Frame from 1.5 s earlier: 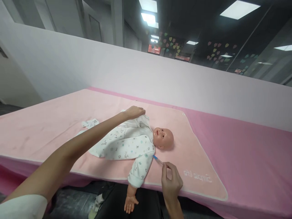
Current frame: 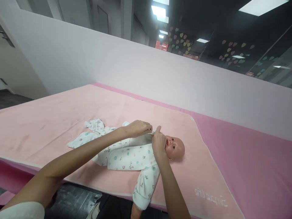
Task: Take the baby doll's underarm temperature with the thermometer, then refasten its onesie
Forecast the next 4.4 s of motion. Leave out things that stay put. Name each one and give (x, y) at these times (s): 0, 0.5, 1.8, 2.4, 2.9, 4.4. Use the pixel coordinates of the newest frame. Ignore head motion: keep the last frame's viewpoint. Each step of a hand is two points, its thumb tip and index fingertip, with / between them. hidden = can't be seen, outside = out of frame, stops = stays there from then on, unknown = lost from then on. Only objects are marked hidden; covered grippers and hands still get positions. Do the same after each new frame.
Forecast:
left hand: (151, 131)/(150, 133) (124, 139)/(130, 139) (145, 129)/(140, 129) stops
right hand: (158, 133)/(155, 132) (161, 140)/(157, 142) (179, 138)/(175, 137) (185, 140)/(181, 139) (181, 139)/(174, 137) (183, 142)/(178, 137)

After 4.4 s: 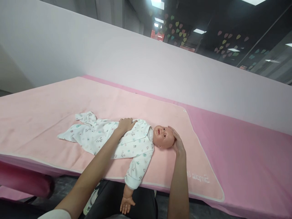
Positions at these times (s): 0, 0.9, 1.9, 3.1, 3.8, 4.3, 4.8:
glass thermometer with blue end: hidden hidden hidden hidden hidden (157, 133) (147, 143)
left hand: (137, 121)/(132, 123) (137, 121)/(133, 123) (137, 121)/(133, 123) (142, 136)/(142, 135) (144, 121)/(143, 125) (140, 144)/(144, 139) (121, 148)/(124, 139)
right hand: (173, 131)/(169, 127) (175, 131)/(181, 125) (176, 130)/(173, 127) (175, 135)/(173, 132) (147, 127)/(145, 126) (168, 141)/(164, 139) (167, 164)/(163, 156)

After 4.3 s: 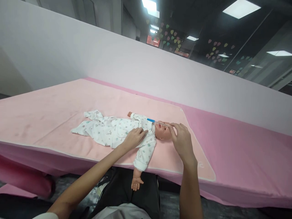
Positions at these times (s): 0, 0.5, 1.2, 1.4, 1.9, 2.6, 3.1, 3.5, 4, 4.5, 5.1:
glass thermometer with blue end: (160, 123) (153, 128) (164, 153) stops
left hand: (144, 136)/(148, 132) (129, 139)/(130, 132) (122, 137)/(123, 133) (121, 137)/(124, 136) (131, 128)/(136, 124) (149, 126)/(152, 127) (150, 127)/(151, 128) (148, 128)/(152, 128) (148, 126)/(150, 129) (147, 126)/(148, 129) (146, 130)/(146, 128)
right hand: (170, 127)/(166, 127) (170, 141)/(167, 137) (166, 159)/(168, 157) (156, 142)/(156, 140) (151, 132)/(150, 128) (151, 131)/(150, 128) (151, 131)/(150, 129) (151, 131)/(149, 129) (151, 131)/(150, 131) (151, 131)/(149, 130) (153, 131)/(149, 128)

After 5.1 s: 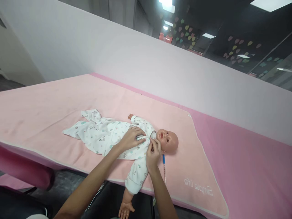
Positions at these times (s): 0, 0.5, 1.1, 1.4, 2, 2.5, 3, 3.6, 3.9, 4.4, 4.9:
left hand: (146, 140)/(146, 137) (135, 137)/(137, 135) (133, 139)/(136, 137) (133, 140)/(136, 136) (133, 140)/(135, 140) (132, 139)/(137, 136) (134, 140)/(137, 139) (129, 142)/(131, 138) (119, 142)/(121, 139) (115, 140)/(121, 137) (116, 143)/(122, 138)
right hand: (153, 143)/(149, 138) (139, 139)/(136, 137) (138, 141)/(136, 141) (138, 140)/(136, 140) (138, 140)/(135, 140) (140, 140)/(136, 137) (140, 139)/(137, 139) (141, 139)/(137, 138) (129, 143)/(126, 143) (124, 143)/(127, 140) (125, 145)/(123, 144)

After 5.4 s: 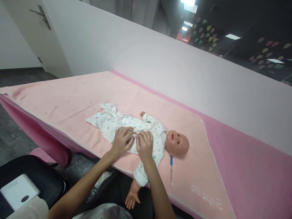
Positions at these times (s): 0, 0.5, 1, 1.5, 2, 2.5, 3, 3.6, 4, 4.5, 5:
glass thermometer with blue end: (172, 170) (172, 170) (172, 170) (172, 170) (172, 170) (172, 170) (172, 170) (172, 170) (172, 170) (171, 172) (184, 178)
left hand: (133, 137)/(136, 134) (133, 137)/(137, 134) (132, 137)/(135, 136) (131, 135)/(129, 138) (129, 134)/(129, 133) (135, 138)/(135, 138) (136, 139)/(137, 135) (130, 135)/(129, 135) (129, 135)/(129, 131) (127, 131)/(125, 128) (124, 130)/(124, 128)
right hand: (138, 137)/(136, 135) (139, 137)/(136, 135) (139, 136)/(136, 136) (140, 136)/(138, 135) (141, 136)/(139, 135) (141, 136)/(138, 135) (142, 136)/(146, 131) (156, 143)/(159, 136) (158, 151)/(158, 143) (172, 184)/(172, 182) (190, 180)/(189, 179)

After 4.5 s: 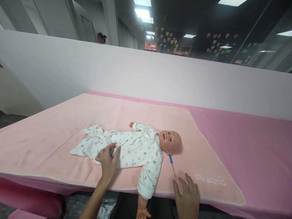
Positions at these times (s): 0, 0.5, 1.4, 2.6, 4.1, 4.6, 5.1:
glass thermometer with blue end: (174, 170) (185, 171) (181, 167) (162, 184) (177, 183) (156, 176) (176, 176)
right hand: (176, 182)/(177, 179) (188, 170)/(189, 170) (176, 165)/(175, 172) (175, 174)/(168, 178) (157, 179)/(154, 165) (165, 166)/(154, 178) (169, 169)/(158, 181)

